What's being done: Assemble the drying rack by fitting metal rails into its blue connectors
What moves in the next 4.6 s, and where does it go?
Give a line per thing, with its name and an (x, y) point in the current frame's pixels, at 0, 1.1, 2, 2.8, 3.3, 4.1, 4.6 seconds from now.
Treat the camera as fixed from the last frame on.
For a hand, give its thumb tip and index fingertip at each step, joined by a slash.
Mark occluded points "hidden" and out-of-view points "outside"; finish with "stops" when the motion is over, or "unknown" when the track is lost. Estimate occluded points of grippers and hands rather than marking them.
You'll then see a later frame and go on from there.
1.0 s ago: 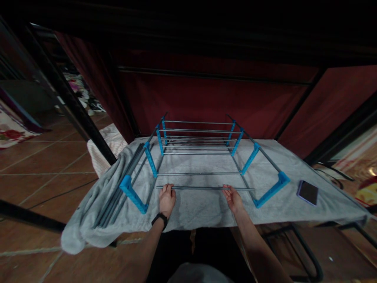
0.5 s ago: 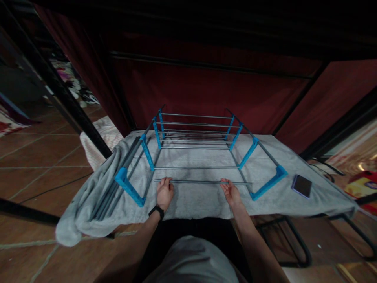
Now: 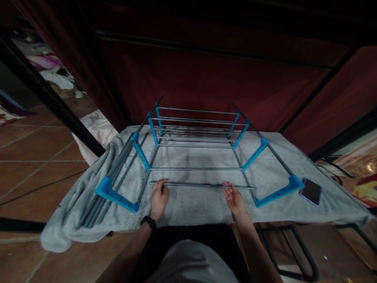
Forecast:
gray metal rail: (200, 185) (186, 160) (204, 165) (200, 183) (202, 183) (205, 181) (204, 184)
left hand: (165, 188)/(168, 182) (183, 153)/(181, 148) (193, 173)/(197, 168) (189, 188)/(198, 184) (179, 188)/(183, 186) unknown
right hand: (230, 186)/(230, 185) (219, 179)/(221, 176) (225, 177)/(222, 176) (230, 180)/(229, 178) (236, 180)/(237, 179) (235, 175)/(234, 176) (241, 179)/(241, 179)

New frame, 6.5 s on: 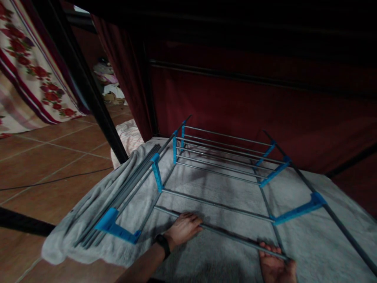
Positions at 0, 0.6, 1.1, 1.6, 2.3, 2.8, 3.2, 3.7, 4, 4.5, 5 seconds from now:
gray metal rail: (211, 228) (207, 225) (212, 228) (210, 223) (209, 221) (207, 217) (207, 217) (207, 221) (208, 220) (205, 221) (204, 222)
left hand: (201, 231)/(201, 228) (176, 217)/(181, 212) (181, 220)/(185, 215) (183, 218)/(185, 214) (178, 214)/(184, 214) (172, 207)/(176, 205) (174, 206)/(177, 205) (189, 219)/(194, 217) (190, 217)/(195, 216) (185, 219)/(191, 217) (186, 218)/(191, 214)
right hand: (287, 256)/(281, 255) (290, 260)/(282, 255) (291, 260)/(286, 262) (283, 246)/(281, 246) (286, 246)/(282, 250) (282, 241)/(276, 242) (282, 242)/(278, 244) (284, 243)/(278, 245) (284, 244)/(278, 246) (279, 239)/(278, 240) (279, 240)/(276, 240)

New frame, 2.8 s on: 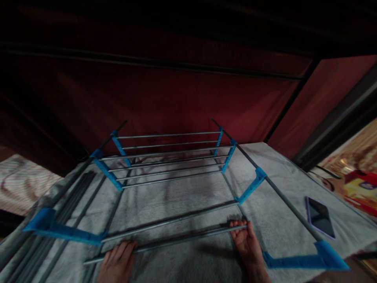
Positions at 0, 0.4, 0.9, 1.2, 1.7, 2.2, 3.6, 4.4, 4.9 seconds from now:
gray metal rail: (177, 239) (176, 241) (177, 245) (178, 244) (175, 246) (175, 248) (178, 247) (179, 246) (182, 253)
left hand: (129, 254)/(135, 245) (131, 252)/(137, 244) (154, 258)/(162, 249) (156, 253)/(162, 247) (150, 260)/(157, 252) (149, 259)/(156, 249) (135, 262)/(136, 255) (112, 268)/(116, 260) (132, 272)/(139, 261)
right hand: (248, 222)/(245, 224) (248, 223)/(246, 225) (250, 223)/(246, 227) (250, 224)/(247, 228) (246, 220)/(246, 220) (247, 221)/(245, 221) (249, 223)/(249, 230) (248, 224)/(251, 228) (254, 225)/(254, 230)

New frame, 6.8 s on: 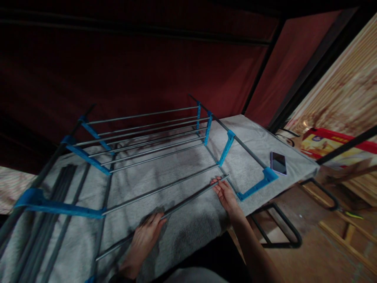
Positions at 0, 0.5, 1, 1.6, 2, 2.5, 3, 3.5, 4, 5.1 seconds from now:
gray metal rail: (180, 204) (179, 203) (182, 204) (180, 202) (178, 199) (176, 200) (177, 200) (178, 199) (177, 200) (187, 193)
left hand: (163, 221)/(165, 216) (154, 225)/(154, 220) (156, 227)/(158, 219) (146, 225)/(149, 219) (132, 223)/(135, 217) (146, 218)/(151, 212) (165, 210)/(167, 207) (170, 208)/(170, 204) (168, 208)/(170, 203) (162, 215)/(164, 208)
right hand: (219, 182)/(219, 180) (220, 180)/(222, 182) (220, 183)/(220, 181) (221, 182)/(221, 182) (221, 182)/(221, 180) (217, 179)/(217, 178) (219, 181)/(217, 178) (217, 184)/(216, 179) (215, 185)/(215, 180) (228, 170)/(228, 169)

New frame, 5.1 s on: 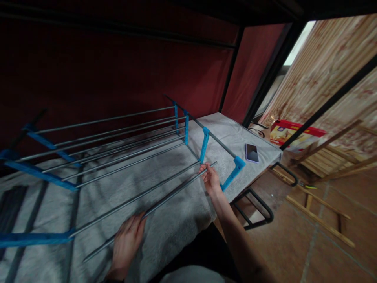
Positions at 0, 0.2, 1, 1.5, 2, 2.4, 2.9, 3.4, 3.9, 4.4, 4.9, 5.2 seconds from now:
gray metal rail: (170, 194) (166, 197) (162, 203) (162, 204) (163, 203) (162, 205) (162, 204) (161, 204) (161, 206) (161, 207) (160, 207) (162, 211)
left hand: (144, 223)/(145, 215) (140, 225)/(143, 218) (143, 226)/(146, 217) (143, 225)/(146, 218) (146, 222)/(144, 215) (146, 221)/(145, 216) (146, 223)/(146, 216) (145, 223)/(146, 216) (145, 225)/(148, 218) (143, 226)/(147, 219) (140, 230)/(143, 223) (141, 236)/(145, 228)
right hand: (207, 166)/(207, 165) (212, 162)/(211, 162) (211, 168)/(207, 169) (210, 170)/(206, 170) (209, 171)/(206, 170) (210, 171)/(207, 170) (210, 171)/(206, 170) (207, 171)/(204, 170) (205, 172)/(204, 171) (205, 172)/(204, 171) (203, 172)/(203, 171) (199, 179)/(200, 178)

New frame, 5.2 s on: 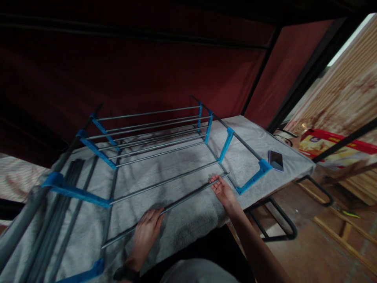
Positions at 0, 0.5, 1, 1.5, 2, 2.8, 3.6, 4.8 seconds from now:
gray metal rail: (181, 200) (179, 194) (174, 200) (174, 199) (174, 201) (173, 205) (176, 202) (185, 211)
left hand: (162, 216)/(165, 211) (159, 212)/(161, 207) (161, 213)/(164, 205) (162, 212)/(166, 204) (164, 212)/(168, 206) (168, 213)/(172, 210) (151, 220)/(157, 216) (147, 250)/(148, 244)
right hand: (217, 178)/(217, 177) (223, 168)/(223, 166) (220, 173)/(221, 172) (223, 170)/(222, 169) (224, 172)/(223, 171) (224, 171)/(227, 174) (230, 163)/(235, 169) (234, 164)/(233, 168)

